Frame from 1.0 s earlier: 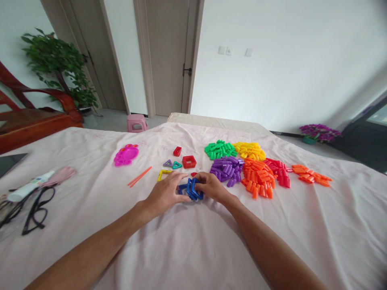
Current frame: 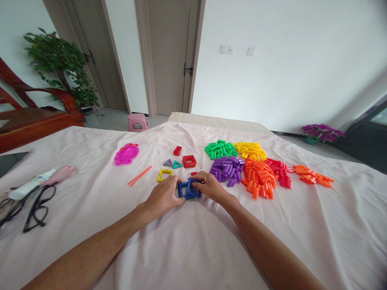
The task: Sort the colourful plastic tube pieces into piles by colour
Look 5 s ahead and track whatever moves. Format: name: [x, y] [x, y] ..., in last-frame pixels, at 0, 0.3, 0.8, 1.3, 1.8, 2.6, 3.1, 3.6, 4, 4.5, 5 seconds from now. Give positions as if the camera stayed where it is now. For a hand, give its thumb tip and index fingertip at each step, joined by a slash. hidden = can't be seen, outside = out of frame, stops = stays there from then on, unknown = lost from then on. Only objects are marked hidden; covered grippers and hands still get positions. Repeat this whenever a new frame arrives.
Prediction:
stack of blue square tiles: [189, 189] [189, 189] [189, 191] [187, 188] [186, 189] [189, 189] [188, 190] [188, 191] [192, 143] stops
left hand: [182, 197]/[182, 185] [187, 198]/[185, 181] [188, 182]/[186, 180] [184, 178]/[181, 174] [183, 181]/[179, 179] [184, 200]/[184, 182] [182, 200]/[184, 182] [153, 156]/[153, 153] [145, 157]/[146, 155] [147, 158]/[149, 157] [147, 158]/[149, 158]
right hand: [194, 185]/[188, 186] [194, 182]/[190, 178] [189, 182]/[186, 180] [195, 171]/[194, 172] [194, 173]/[194, 173] [188, 180]/[186, 180] [184, 193]/[183, 178] [191, 202]/[183, 182] [192, 149]/[192, 139] [193, 153]/[192, 140] [192, 170]/[182, 153]

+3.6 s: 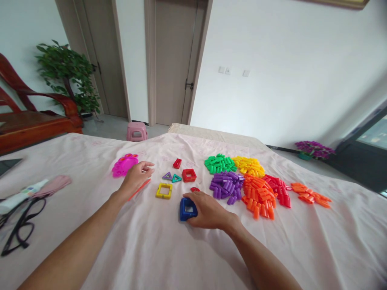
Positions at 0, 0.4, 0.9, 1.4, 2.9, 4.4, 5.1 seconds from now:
stack of blue square tiles: [187, 209] [192, 157] stops
yellow square tile: [164, 191] [164, 191] [164, 191] [164, 191] [164, 191] [171, 192] [197, 191]
left hand: [154, 170]/[153, 166] [144, 170]/[145, 167] [146, 170]/[147, 170] [146, 171]/[148, 170] [146, 170]/[148, 170] [165, 189]/[166, 187] [181, 181]/[182, 174]
right hand: [191, 222]/[183, 199] [192, 163]/[192, 152] [193, 166]/[191, 153] [191, 185]/[182, 167] [178, 168]/[174, 159] [196, 194]/[190, 192] [201, 187]/[196, 184]

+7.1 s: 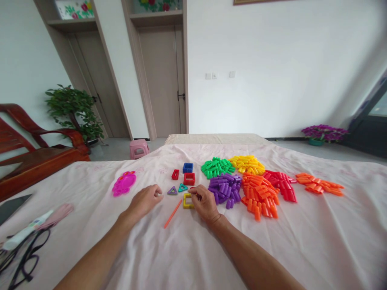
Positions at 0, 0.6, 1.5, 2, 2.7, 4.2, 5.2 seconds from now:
pink paint palette: [124, 184] [128, 179] [177, 156] [179, 160] stops
left hand: [160, 197]/[160, 195] [128, 186]/[130, 187] [175, 155]/[174, 156] [178, 160]/[177, 161] [154, 190]/[154, 183] [155, 192]/[156, 186] [156, 186]/[158, 182]
right hand: [194, 195]/[188, 194] [194, 195]/[188, 194] [194, 199]/[186, 196] [193, 198]/[186, 197] [180, 226]/[178, 227] [182, 238]/[183, 232] [176, 239]/[183, 237]

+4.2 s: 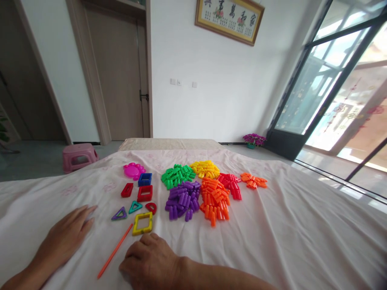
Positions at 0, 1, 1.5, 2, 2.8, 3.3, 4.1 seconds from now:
pink paint palette: [134, 170] [134, 170] [131, 163] [127, 155] [132, 224] [150, 222] [170, 203]
left hand: [92, 219]/[97, 209] [95, 209]/[99, 202] unknown
right hand: [126, 281]/[128, 270] [117, 286]/[128, 277] [116, 289]/[125, 276] outside/[123, 277] [162, 215]/[144, 237] [162, 224]/[163, 221] [176, 208]/[177, 206]

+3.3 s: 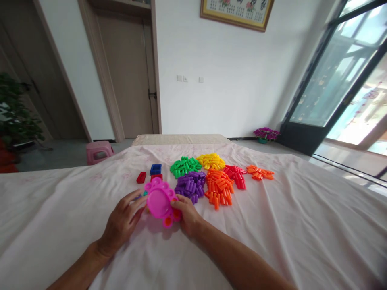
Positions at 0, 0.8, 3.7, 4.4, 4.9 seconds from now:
pink paint palette: [161, 201] [177, 188] [212, 184] [150, 173] [215, 164]
pile of purple tube pieces: [191, 185] [191, 185] [188, 185] [141, 208] [133, 208]
pile of orange tube pieces: [220, 187] [220, 187] [202, 195] [155, 198] [155, 201]
left hand: [140, 209]/[147, 199] [163, 202]/[165, 194] [194, 202]/[190, 174] [139, 183]/[135, 171] [196, 249]/[204, 227]
right hand: [171, 202]/[171, 201] [183, 191]/[184, 190] [206, 188]/[207, 183] [158, 188]/[155, 181] [219, 168]/[219, 161]

